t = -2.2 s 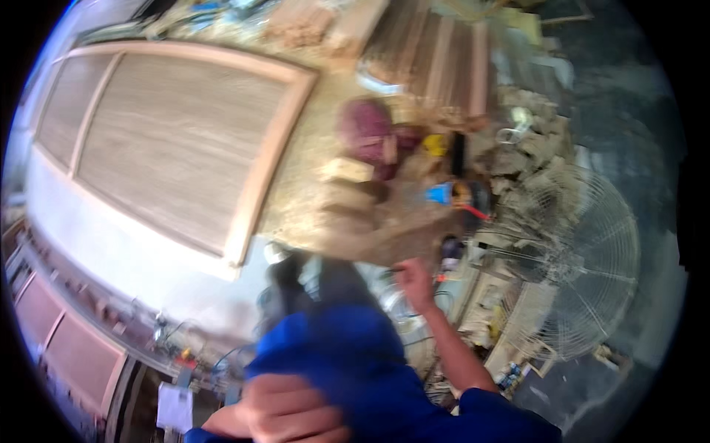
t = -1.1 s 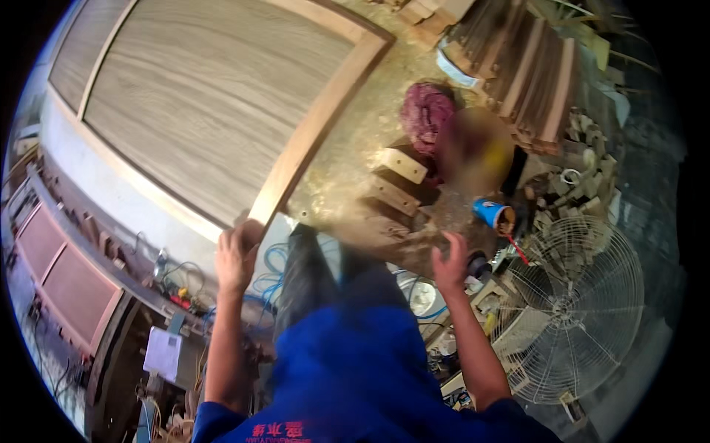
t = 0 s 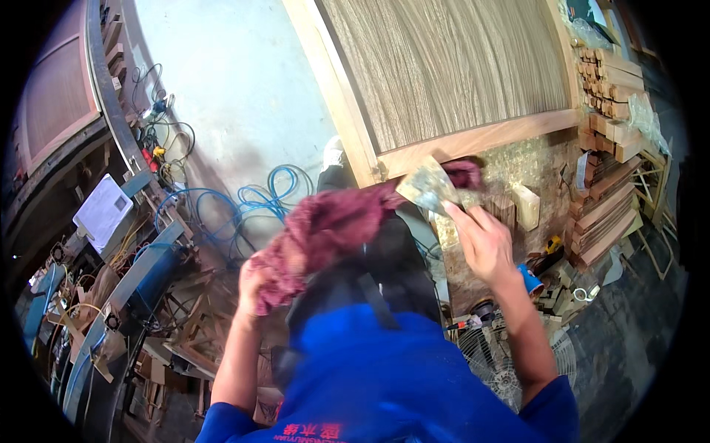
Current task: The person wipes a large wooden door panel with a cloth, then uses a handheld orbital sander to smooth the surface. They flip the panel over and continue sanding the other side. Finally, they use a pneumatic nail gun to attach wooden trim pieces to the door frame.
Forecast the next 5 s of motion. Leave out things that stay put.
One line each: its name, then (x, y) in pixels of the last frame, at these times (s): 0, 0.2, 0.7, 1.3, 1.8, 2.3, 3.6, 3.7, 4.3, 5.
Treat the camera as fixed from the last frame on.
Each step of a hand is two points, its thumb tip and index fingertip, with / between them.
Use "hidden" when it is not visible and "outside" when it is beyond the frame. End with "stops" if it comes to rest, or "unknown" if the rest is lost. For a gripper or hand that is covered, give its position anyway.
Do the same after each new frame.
maroon cloth rag: (327, 230) (280, 234) (287, 275) (319, 308) (220, 233) (213, 37) outside outside outside outside
wide metal putty knife: (430, 188) (405, 193) (442, 261) (426, 254) (376, 156) (410, 123) (611, 99) (608, 99) (618, 62) hidden
left hand: (267, 271)/(281, 249) (245, 266)/(262, 236) (263, 276)/(271, 251) (283, 295)/(291, 274) (228, 231)/(240, 222) (187, 66)/(210, 62) outside outside outside (118, 17)/(127, 17)
right hand: (462, 230)/(449, 207) (446, 223)/(424, 206) (450, 228)/(433, 213) (428, 218)/(413, 198) (388, 186)/(407, 165) (367, 186)/(401, 172) (561, 119)/(563, 119) (556, 120)/(558, 120) (570, 95)/(575, 90) outside

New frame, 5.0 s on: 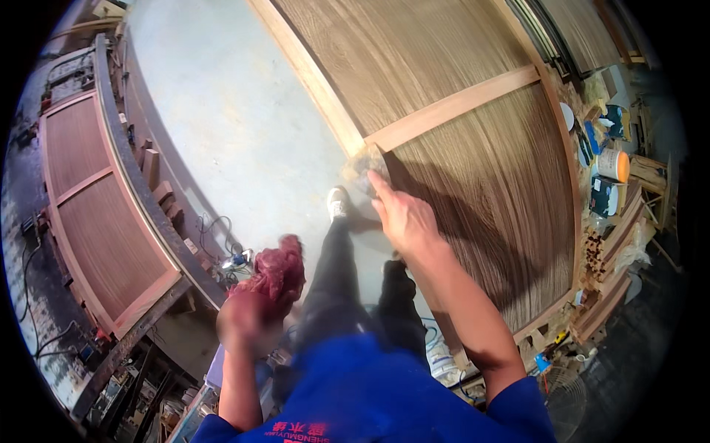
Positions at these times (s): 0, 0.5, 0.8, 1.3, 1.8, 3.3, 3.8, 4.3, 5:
maroon cloth rag: (275, 282) (268, 200) (322, 125) (313, 150) (316, 152) (354, 115) (256, 76) (158, 46) outside
wide metal putty knife: (365, 169) (365, 167) (423, 197) (428, 202) (416, 200) (508, 106) (303, 16) outside outside
left hand: (267, 304)/(261, 286) (257, 209)/(265, 191) (367, 146)/(358, 130) (356, 166)/(355, 155) (366, 188)/(366, 180) (359, 85)/(354, 100) (234, 53)/(240, 70) (149, 49)/(156, 50) outside
right hand: (380, 209)/(376, 178) (376, 203)/(375, 172) (428, 229)/(429, 198) (435, 234)/(436, 205) (416, 241)/(423, 210) (506, 123)/(507, 113) (306, 32)/(317, 13) outside outside

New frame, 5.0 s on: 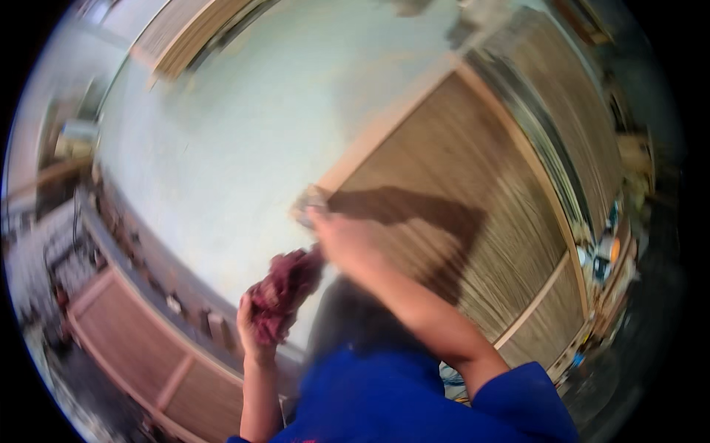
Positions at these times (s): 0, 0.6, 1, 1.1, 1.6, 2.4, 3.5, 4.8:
maroon cloth rag: (283, 292) (308, 232) (291, 130) (303, 94) (448, 35) (453, 30) (491, 426) (554, 396)
wide metal putty knife: (312, 207) (452, 82) (452, 85) (452, 86) (457, 157) (443, 172) hidden (566, 392)
left hand: (246, 291)/(271, 279) (282, 210)/(291, 215) (262, 118)/(285, 128) (272, 86)/(298, 94) (451, 67)/(455, 56) (448, 52)/(446, 54) (482, 414)/(478, 410) (531, 406)/(538, 394)
right hand: (328, 231)/(321, 206) (452, 92)/(456, 81) (451, 90)/(454, 83) (452, 89)/(456, 82) (445, 178)/(458, 165) (425, 193)/(445, 173) (420, 423)/(439, 414) (553, 400)/(559, 396)

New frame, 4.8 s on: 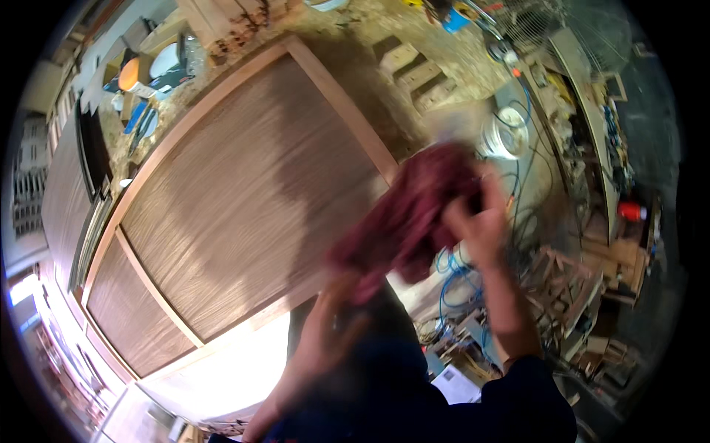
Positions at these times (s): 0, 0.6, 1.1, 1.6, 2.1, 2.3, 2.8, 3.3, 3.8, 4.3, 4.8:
large wooden framed door panel: (227, 233) (227, 233) (227, 233) (206, 241) (199, 297) (187, 347) (167, 233) (210, 265) (204, 291) (207, 281) (201, 266)
maroon cloth rag: (413, 213) (400, 66) (392, 47) stops
wide metal putty knife: (457, 127) (353, 16) stops
left hand: (361, 316)/(350, 277) (309, 328)/(302, 319) (256, 372)/(238, 366) (207, 343)/(204, 336) (211, 404)/(205, 400) (184, 441)/(175, 440) (143, 309)/(145, 299) (170, 303)/(176, 294) (237, 370)/(243, 360) (235, 373)/(237, 369) (212, 336)/(219, 333)
right hand: (450, 202)/(457, 165) (396, 17)/(388, 7) (362, 85)/(354, 77) (291, 297)/(286, 294) (315, 368)/(298, 368) (303, 437)/(278, 435) unknown

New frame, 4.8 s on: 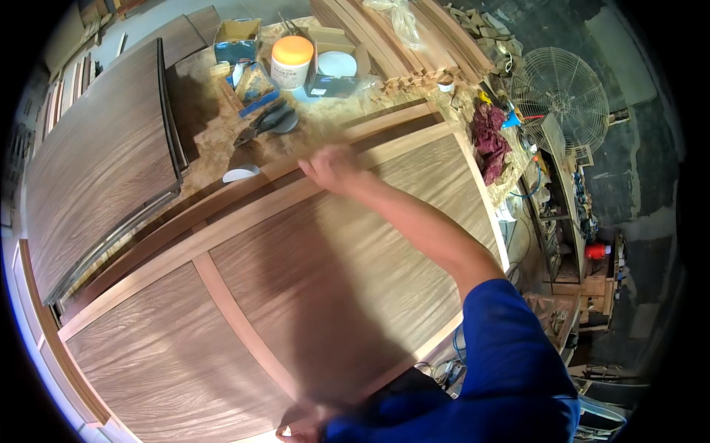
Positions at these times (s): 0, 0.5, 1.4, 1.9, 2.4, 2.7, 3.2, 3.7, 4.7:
large wooden framed door panel: (277, 310) (285, 300) (370, 249) stops
maroon cloth rag: (488, 138) (488, 138) (488, 138) (482, 123) (481, 106) stops
handheld pneumatic orbital sander: hidden (523, 136) (523, 136) (519, 137) (532, 162) (511, 157) (438, 117) (443, 117) (464, 114)
left hand: (267, 395)/(276, 392) (278, 418)/(281, 417) (487, 171)/(477, 145) (469, 129)/(463, 124) (486, 135)/(475, 114) (395, 170)/(377, 159) (390, 170)/(369, 159) (392, 169)/(370, 157) unknown
right hand: (296, 159)/(313, 167) (451, 239)/(453, 240) (524, 158)/(530, 149) (513, 144)/(517, 130) (528, 164)/(517, 166) (500, 165)/(498, 152) (433, 123)/(430, 108) (440, 126)/(436, 110) (457, 120)/(454, 107)

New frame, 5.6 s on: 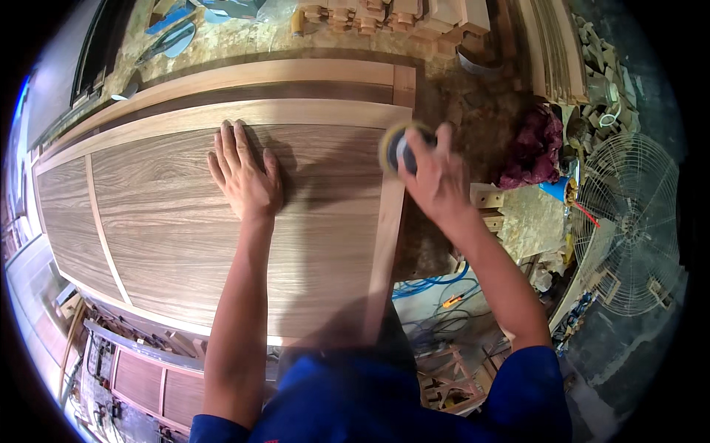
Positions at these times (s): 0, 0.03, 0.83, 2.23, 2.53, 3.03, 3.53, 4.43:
handheld pneumatic orbital sander: (406, 151) (408, 163) (408, 188) (407, 135) (397, 256) (378, 333) (378, 342) (381, 331)
right hand: (407, 162)/(409, 134) (410, 175)/(410, 147) (408, 199)/(410, 169) (407, 147)/(410, 121) (398, 273)/(397, 253) (376, 344)/(376, 337) (374, 349)/(373, 341) (377, 345)/(377, 337)

